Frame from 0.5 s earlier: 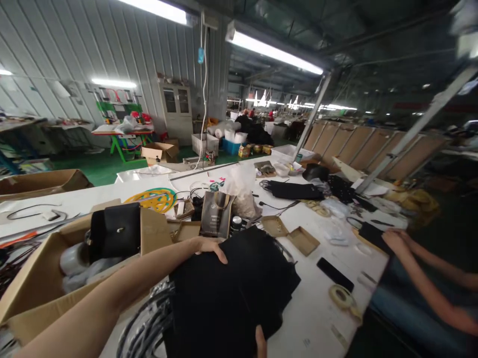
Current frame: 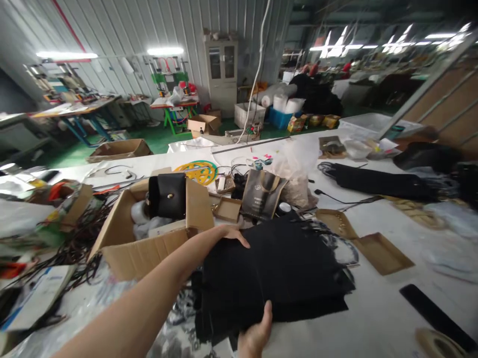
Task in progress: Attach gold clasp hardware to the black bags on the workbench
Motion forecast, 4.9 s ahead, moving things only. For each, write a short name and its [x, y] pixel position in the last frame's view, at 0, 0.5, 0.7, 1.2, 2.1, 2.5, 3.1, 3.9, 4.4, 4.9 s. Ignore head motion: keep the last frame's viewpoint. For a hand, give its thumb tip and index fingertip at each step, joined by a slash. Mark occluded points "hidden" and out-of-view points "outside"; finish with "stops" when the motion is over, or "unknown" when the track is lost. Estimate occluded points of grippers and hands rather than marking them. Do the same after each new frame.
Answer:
stack of black bags: [269, 273] [252, 270] [244, 275] [242, 279] [235, 280] [228, 278] [229, 278] [226, 272] [225, 268] [225, 276]
left hand: [248, 248]/[247, 238] [204, 257]/[207, 246] [155, 303]/[162, 291] [141, 330]/[146, 316] [181, 279]/[179, 271] [204, 294]/[210, 295] [181, 279]/[182, 273] unknown

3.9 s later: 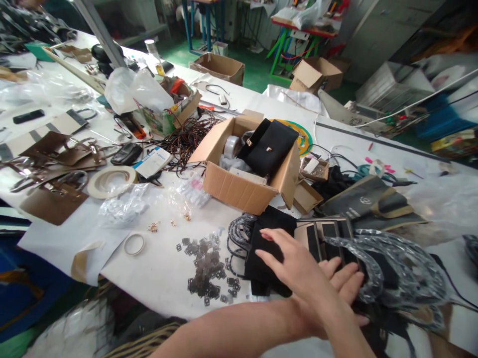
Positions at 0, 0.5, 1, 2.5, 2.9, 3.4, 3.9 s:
stack of black bags: [324, 266] [319, 261] [313, 265] [323, 272] [328, 269] [330, 266] [321, 262]
right hand: [268, 255]/[275, 240] [256, 243]/[255, 245] [274, 231]/[274, 234] [314, 253]/[312, 254] [328, 259]/[366, 255] [302, 263]/[284, 243] [252, 242]/[255, 245]

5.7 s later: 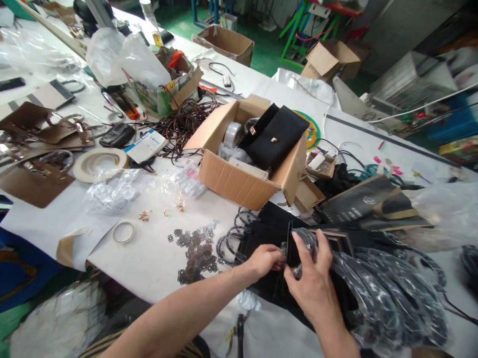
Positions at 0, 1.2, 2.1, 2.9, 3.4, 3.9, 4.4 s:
stack of black bags: [325, 276] [301, 273] [313, 278] [300, 245] [321, 261] [331, 253] [319, 238]
left hand: [281, 258]/[284, 259] [283, 254]/[278, 245] [241, 224]/[239, 222] [279, 248]/[282, 235] [242, 245]/[240, 244] [288, 253]/[286, 265] [292, 240]/[293, 229]

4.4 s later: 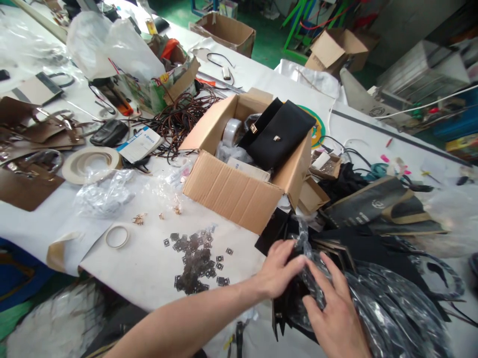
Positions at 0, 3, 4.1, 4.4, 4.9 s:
stack of black bags: [344, 283] [326, 280] stops
white and blue notebook: [140, 144] [91, 238] [161, 318] [162, 307] [169, 281]
pen with black cap: hidden hidden [183, 319] [174, 300] [179, 287]
left hand: [297, 252]/[298, 238] [66, 227]/[104, 196] [105, 343]/[137, 307] [111, 349]/[117, 352] [144, 337]/[164, 309]
right hand: [310, 286]/[310, 256] [47, 256]/[99, 225] unknown

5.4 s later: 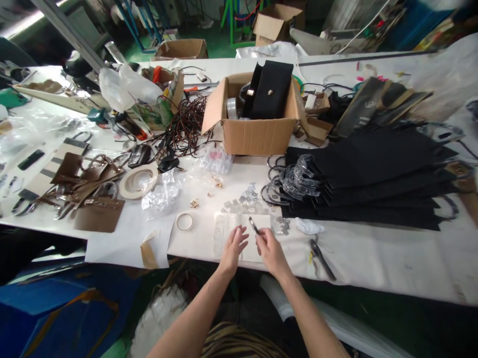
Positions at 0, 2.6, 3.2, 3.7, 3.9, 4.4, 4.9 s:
pen with black cap: [258, 232] [275, 231] [285, 256] [281, 255] [276, 252] [260, 250] [263, 223]
left hand: [241, 233]/[245, 230] [268, 255]/[259, 260] [251, 230]/[256, 235] [252, 231]/[257, 236] [252, 231]/[256, 236] [246, 231]/[250, 236] [224, 246]/[217, 244]
right hand: [257, 230]/[255, 229] [262, 226]/[263, 228] [272, 247]/[269, 245] [270, 247]/[267, 245] [265, 247]/[263, 244] [261, 252]/[255, 248] [266, 226]/[263, 226]

